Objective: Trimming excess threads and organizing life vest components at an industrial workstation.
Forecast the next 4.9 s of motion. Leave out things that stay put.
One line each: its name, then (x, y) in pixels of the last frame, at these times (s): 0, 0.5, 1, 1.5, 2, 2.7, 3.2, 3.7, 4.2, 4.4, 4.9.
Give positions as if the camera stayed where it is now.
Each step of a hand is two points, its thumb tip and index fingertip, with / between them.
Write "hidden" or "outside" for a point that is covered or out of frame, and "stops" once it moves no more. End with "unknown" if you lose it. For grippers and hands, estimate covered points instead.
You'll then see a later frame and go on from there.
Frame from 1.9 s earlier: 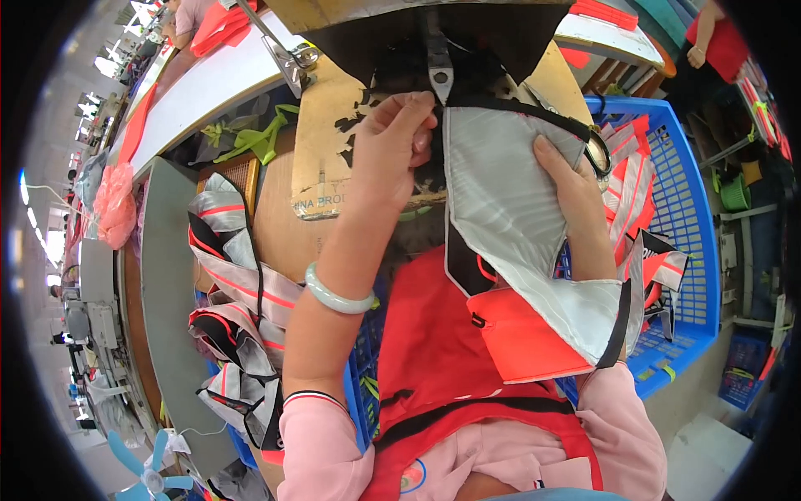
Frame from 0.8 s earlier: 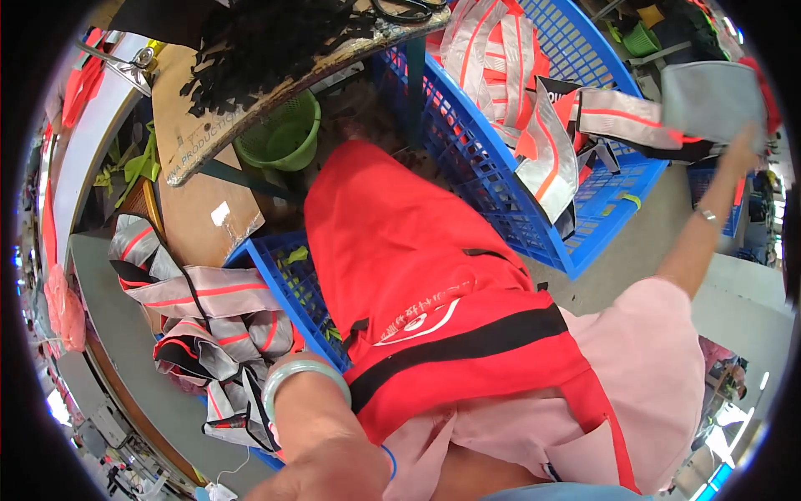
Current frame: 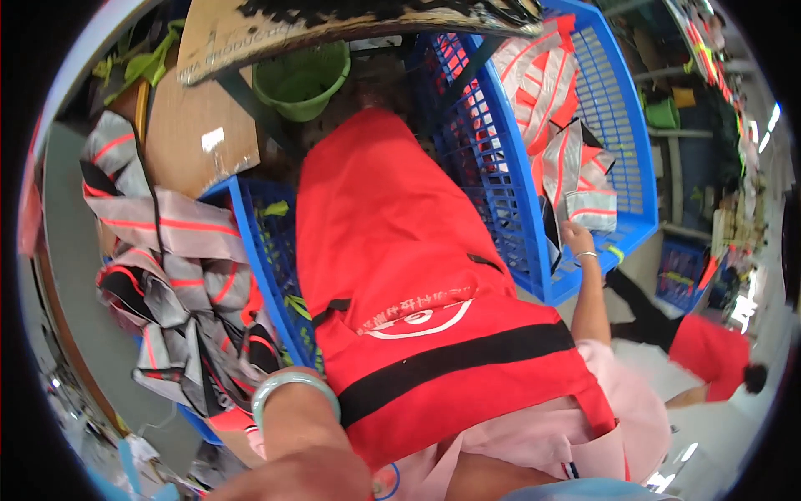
grey, orange and black fabric panel with white lettering: (206, 369) (206, 369) (206, 369) (206, 369) (206, 369) (217, 393) (146, 426) (147, 338) (96, 367) (130, 341) (140, 441)
right hand: (561, 229)/(561, 223) (500, 150)/(492, 144) outside (699, 67)/(719, 68) (745, 127)/(738, 136) (302, 236)/(284, 233) (361, 196)/(355, 191) (254, 151)/(239, 128) (337, 206)/(278, 181) (317, 161)/(281, 146) (484, 189)/(427, 173)

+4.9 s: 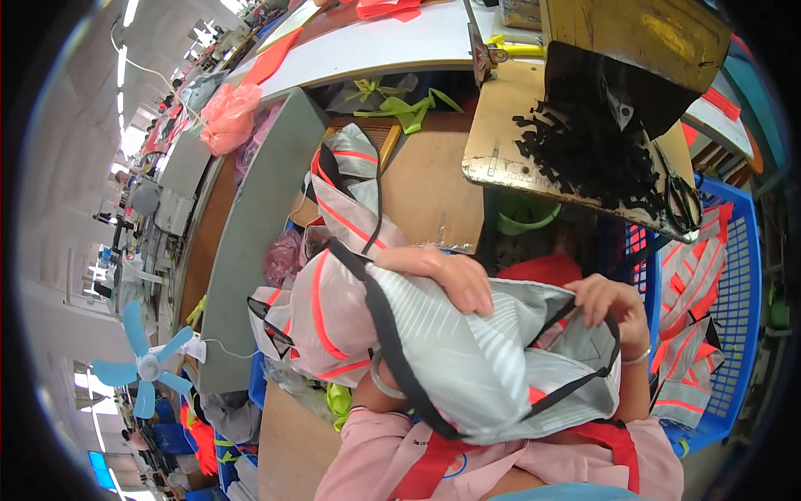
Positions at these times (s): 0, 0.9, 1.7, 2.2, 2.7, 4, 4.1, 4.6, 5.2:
grey, orange and black fabric panel with white lettering: (469, 351) (477, 331) (540, 297) (547, 314) (540, 303) (520, 310) (511, 313) (505, 347) (509, 310)
left hand: (394, 293)/(432, 268) (350, 307)/(362, 310) (433, 338)/(447, 330) (519, 333)/(525, 321) (507, 330)/(517, 319) (478, 357)/(487, 351) (456, 339)/(464, 336) (528, 341)/(521, 327) (538, 329)/(542, 331)
right hand: (619, 339)/(595, 322) (555, 303)/(550, 286) (568, 306)/(568, 298) (579, 301)/(581, 280) (563, 279)/(549, 275) (568, 337)/(565, 333) (555, 346)/(552, 340) (535, 386)/(530, 379) (571, 345)/(565, 339)

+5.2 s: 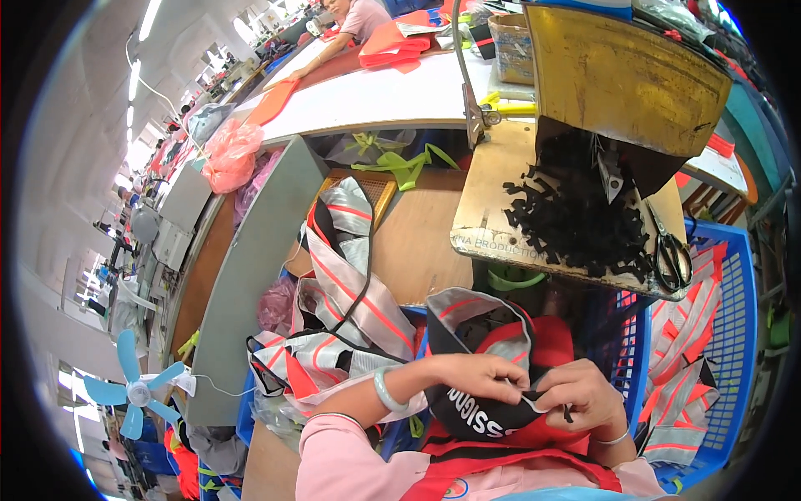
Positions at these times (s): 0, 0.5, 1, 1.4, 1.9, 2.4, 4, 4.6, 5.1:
grey, orange and black fabric panel with white lettering: (488, 382) (464, 376) (396, 404) (407, 409) (406, 403) (447, 384) (443, 377) (440, 382) (462, 341)
left hand: (518, 397)/(523, 396) (522, 391)/(529, 378) (481, 366)/(468, 361) (495, 363)/(483, 356) (486, 365)/(476, 360) (514, 375)/(504, 371) (510, 372)/(507, 368) (518, 381)/(507, 372) (559, 343)/(563, 326)
right hand: (549, 414)/(542, 409) (549, 392)/(542, 385) (519, 340)/(516, 326) (524, 348)/(524, 337) (517, 346)/(516, 338) (521, 375)/(516, 368) (519, 378)/(513, 371) (521, 381)/(514, 374) (566, 354)/(557, 347)

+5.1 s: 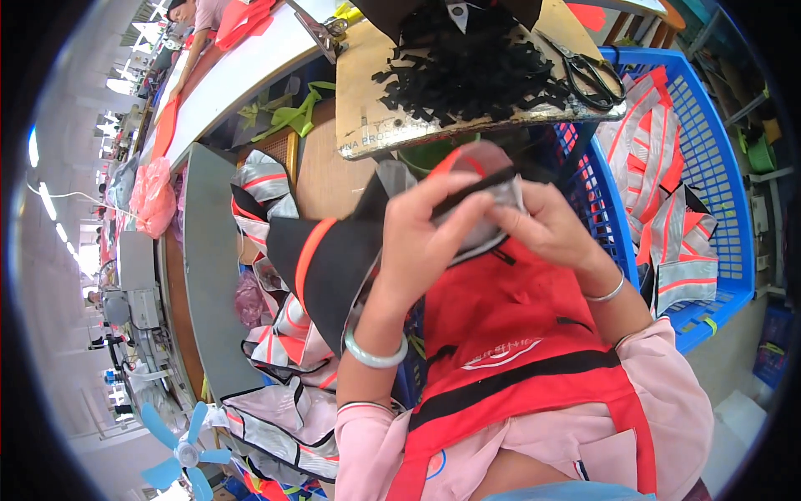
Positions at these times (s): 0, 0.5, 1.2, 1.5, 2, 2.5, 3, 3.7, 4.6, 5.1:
grey, orange and black fabric panel with white lettering: (369, 244) (423, 187) (425, 147) (421, 146) (420, 143) (415, 143) (376, 252) (447, 302) (416, 323) (414, 332)
left hand: (479, 203)/(475, 183) (467, 118)/(458, 113) (455, 63)/(452, 64) (449, 61)/(448, 62) (443, 52)/(444, 50) (427, 66)/(427, 62) (465, 216)/(472, 203) (449, 278)/(440, 278) (483, 271)/(479, 267) (466, 293)/(458, 285)
right hand: (493, 212)/(482, 208) (487, 96)/(485, 97) (476, 58)/(475, 63) (472, 52)/(473, 59) (470, 42)/(468, 49) (511, 59)/(515, 45) (461, 272)/(452, 248) (507, 262)/(498, 246) (453, 288)/(440, 261) (466, 286)/(461, 278)

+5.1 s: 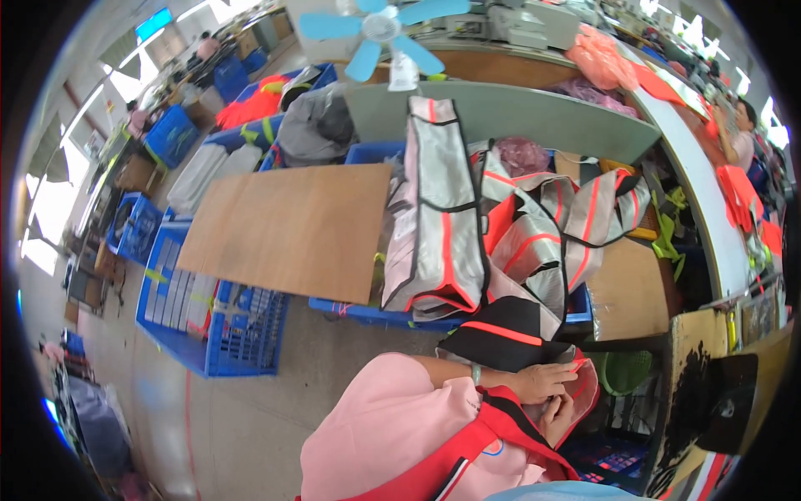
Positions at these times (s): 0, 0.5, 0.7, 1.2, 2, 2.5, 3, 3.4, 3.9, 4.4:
grey, orange and black fabric panel with white lettering: (513, 344) (550, 363) (560, 373) (564, 367) (586, 380) (595, 385) (594, 398) (554, 418) (555, 417) (570, 425)
left hand: (551, 398)/(559, 392) (536, 389)/(574, 384) (549, 391)/(579, 399) (545, 388)/(570, 396) (579, 382)/(590, 388) (584, 401)/(591, 405) (599, 404)/(601, 404) (585, 423)/(583, 424) (572, 430)/(571, 431) (604, 433)/(600, 435)
right hand: (558, 399)/(560, 392) (545, 397)/(552, 393) (557, 409)/(564, 404) (553, 400)/(554, 397) (583, 400)/(586, 395) (586, 413)/(590, 411) (607, 420)/(606, 416) (590, 434)/(590, 433) (582, 441)/(585, 438) (600, 452)/(600, 453)

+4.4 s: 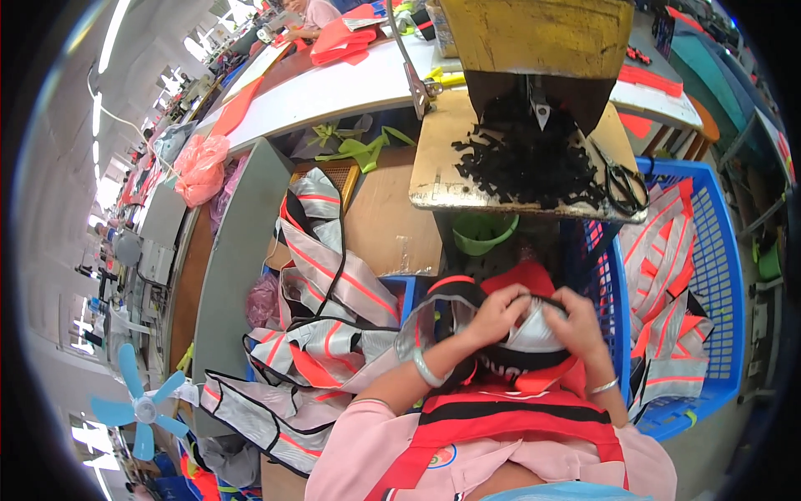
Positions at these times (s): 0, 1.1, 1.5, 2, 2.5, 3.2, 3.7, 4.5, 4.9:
grey, orange and black fabric panel with white lettering: (501, 351) (510, 229) (504, 219) (509, 209) (500, 247) (460, 297) (472, 332) (504, 301) (507, 282)
black-handled scissors: (619, 182) (619, 182) (619, 182) (619, 182) (619, 182) (618, 216) (595, 239) (549, 281) (551, 272)
left hand: (528, 301)/(530, 303) (520, 149)/(522, 157) (514, 137)/(519, 142) (515, 129)/(519, 135) (503, 186)/(506, 185) (482, 288)/(490, 276) (531, 330)/(539, 320) (524, 238)/(526, 236) (519, 223)/(520, 220)
right hand: (548, 311)/(552, 306) (549, 156)/(544, 161) (543, 148)/(539, 149) (545, 139)/(542, 143) (594, 213)/(593, 205) (621, 238)/(626, 226) (473, 306)/(463, 296) (537, 308)/(561, 269) (541, 290)/(559, 278)

